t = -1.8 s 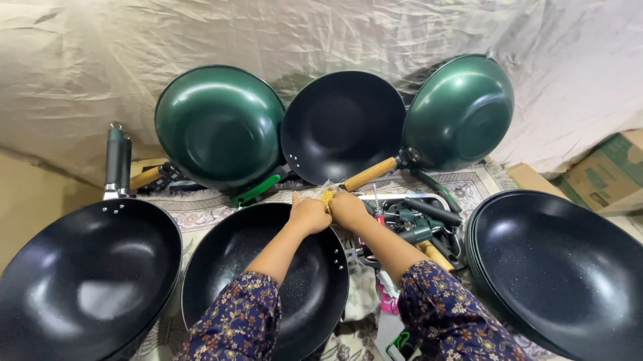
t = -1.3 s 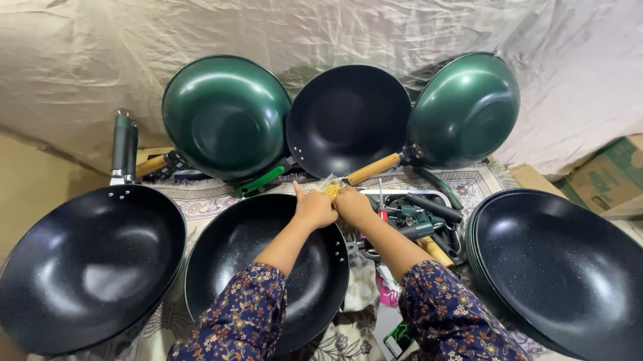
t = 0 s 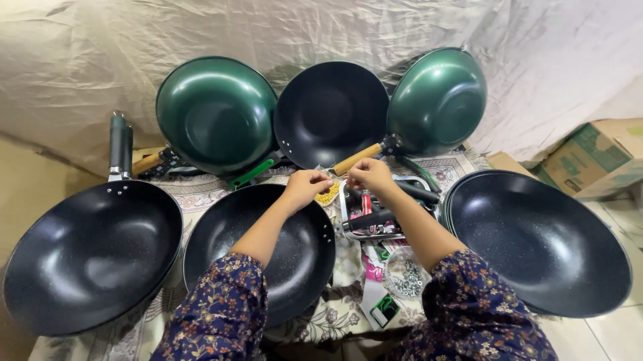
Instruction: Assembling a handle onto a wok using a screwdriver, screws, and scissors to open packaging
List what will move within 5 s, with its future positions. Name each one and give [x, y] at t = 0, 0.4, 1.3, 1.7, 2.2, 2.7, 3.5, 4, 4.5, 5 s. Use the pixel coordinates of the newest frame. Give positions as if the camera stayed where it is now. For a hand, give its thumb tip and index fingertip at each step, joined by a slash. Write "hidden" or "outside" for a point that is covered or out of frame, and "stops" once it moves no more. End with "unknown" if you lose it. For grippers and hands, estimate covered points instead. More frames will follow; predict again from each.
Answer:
small pink and white tag: hidden hidden hidden hidden hidden hidden [355, 210] [353, 192] [331, 203] [329, 214]
left hand: [331, 186]/[331, 183] [330, 200]/[329, 197] [345, 208]/[342, 195] [346, 202]/[345, 197] [343, 215]/[344, 213] [339, 215]/[341, 215] [344, 207]/[345, 205] [340, 199]/[340, 193] [329, 197]/[328, 192] [330, 200]/[329, 198]
right hand: [351, 176]/[351, 174] [364, 195]/[362, 189] [349, 196]/[347, 185] [347, 192]/[348, 185] [355, 205]/[356, 207] [353, 204]/[353, 206] [358, 204]/[357, 203] [361, 187]/[363, 186] [337, 192]/[338, 185] [330, 202]/[327, 194]

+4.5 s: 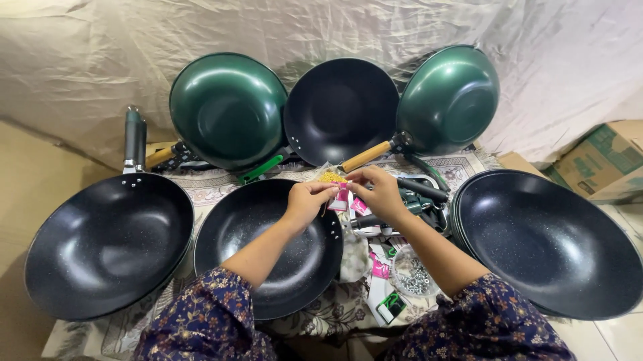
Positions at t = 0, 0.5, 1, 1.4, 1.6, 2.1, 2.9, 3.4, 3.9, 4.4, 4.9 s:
small pink and white tag: [340, 198] [338, 209] [339, 210] [346, 198] [339, 188] [324, 183] [340, 199] [340, 202] stops
left hand: [338, 191]/[337, 187] [339, 195]/[338, 193] [341, 195]/[339, 195] [341, 200]/[339, 191] [337, 194]/[335, 185] [322, 187]/[319, 179] [337, 199]/[333, 188] [342, 201]/[335, 190] [344, 201]/[339, 189] [338, 195]/[337, 182] [340, 198]/[331, 179]
right hand: [346, 187]/[348, 180] [339, 196]/[337, 189] [340, 194]/[340, 189] [346, 190]/[352, 190] [349, 189]/[354, 187] [343, 192]/[345, 187] [344, 191]/[345, 181] [340, 194]/[342, 186] [340, 194]/[342, 186] [337, 196]/[342, 187] [342, 198]/[346, 186]

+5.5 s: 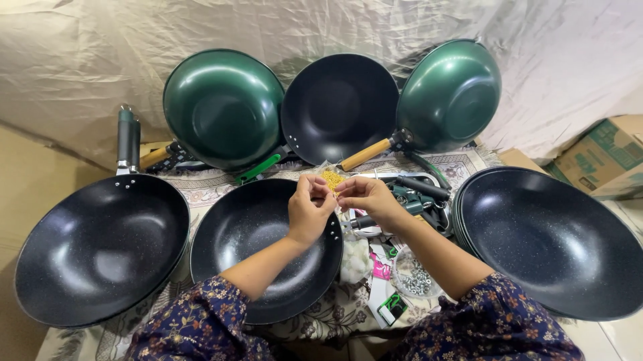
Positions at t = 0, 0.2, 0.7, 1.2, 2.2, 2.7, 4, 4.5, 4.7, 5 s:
small pink and white tag: [337, 205] [334, 201] [327, 192] [325, 195] [329, 209] hidden [434, 211] [442, 210] [433, 208] [430, 209]
left hand: [331, 195]/[323, 185] [326, 190]/[317, 180] [317, 184]/[308, 176] [319, 185]/[311, 177] [323, 188]/[317, 183] [324, 189]/[317, 185] [435, 196]/[429, 183] [437, 194]/[427, 183] [426, 193]/[429, 190] [425, 192]/[423, 196]
right hand: [339, 205]/[338, 189] [341, 204]/[340, 192] [352, 197]/[346, 190] [355, 192]/[351, 185] [341, 205]/[338, 198] [361, 201]/[356, 192] [439, 201]/[442, 190] [441, 200]/[441, 195] [441, 204]/[439, 202] [437, 207]/[435, 208]

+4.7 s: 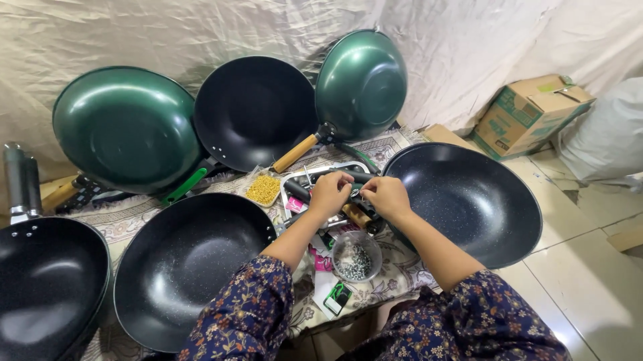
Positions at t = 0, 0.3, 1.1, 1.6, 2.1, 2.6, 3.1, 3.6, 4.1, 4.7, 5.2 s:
left hand: [349, 187]/[352, 183] [351, 185]/[351, 189] [356, 188]/[351, 189] [360, 190]/[353, 189] [361, 193]/[352, 190] [361, 192]/[347, 190] [360, 183]/[352, 191] [361, 171]/[359, 183] [356, 176]/[354, 180] [354, 188]/[352, 174] [355, 184]/[351, 170]
right hand: [365, 194]/[363, 192] [363, 198]/[362, 199] [359, 194]/[364, 197] [364, 194]/[368, 197] [364, 195]/[367, 199] [360, 195]/[363, 197] [364, 196]/[364, 196] [370, 187]/[367, 182] [364, 182]/[364, 169] [359, 183]/[366, 157] [358, 183]/[373, 151]

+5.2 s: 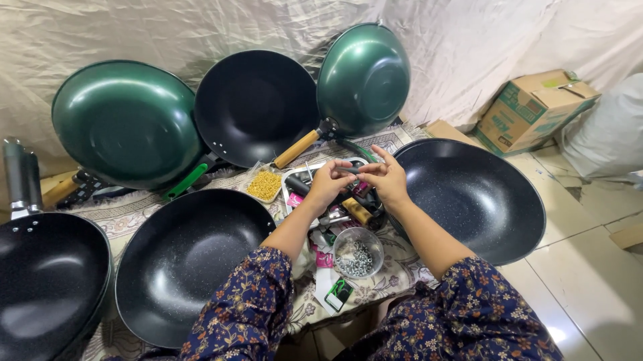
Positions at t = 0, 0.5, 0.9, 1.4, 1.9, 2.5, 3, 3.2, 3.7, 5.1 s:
right hand: [358, 177]/[373, 145] [360, 175]/[388, 140] [357, 179]/[385, 137] [360, 178]/[386, 131] [361, 182]/[365, 136] [362, 182]/[363, 136] [362, 183]/[353, 144] [360, 184]/[348, 146] [358, 185]/[367, 141] [356, 184]/[364, 157]

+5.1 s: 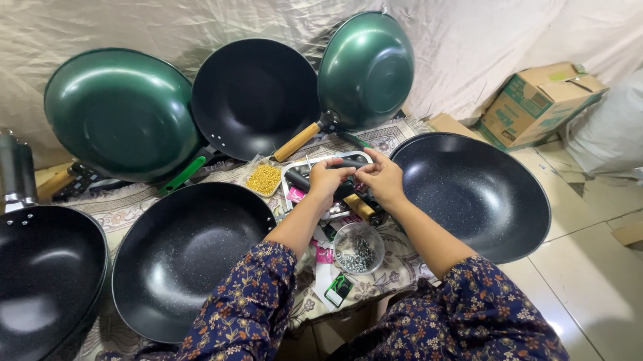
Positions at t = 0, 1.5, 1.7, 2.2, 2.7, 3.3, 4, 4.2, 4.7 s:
left hand: [356, 169]/[342, 161] [353, 178]/[352, 172] [352, 178]/[351, 173] [351, 176]/[351, 173] [349, 177]/[349, 173] [350, 176]/[350, 173] stops
right hand: [358, 176]/[365, 149] [356, 177]/[359, 147] [357, 177]/[361, 143] [357, 178]/[360, 142] [356, 179]/[361, 142] [357, 177]/[383, 135] [359, 171]/[388, 138] [359, 172]/[385, 138] [359, 174]/[383, 137]

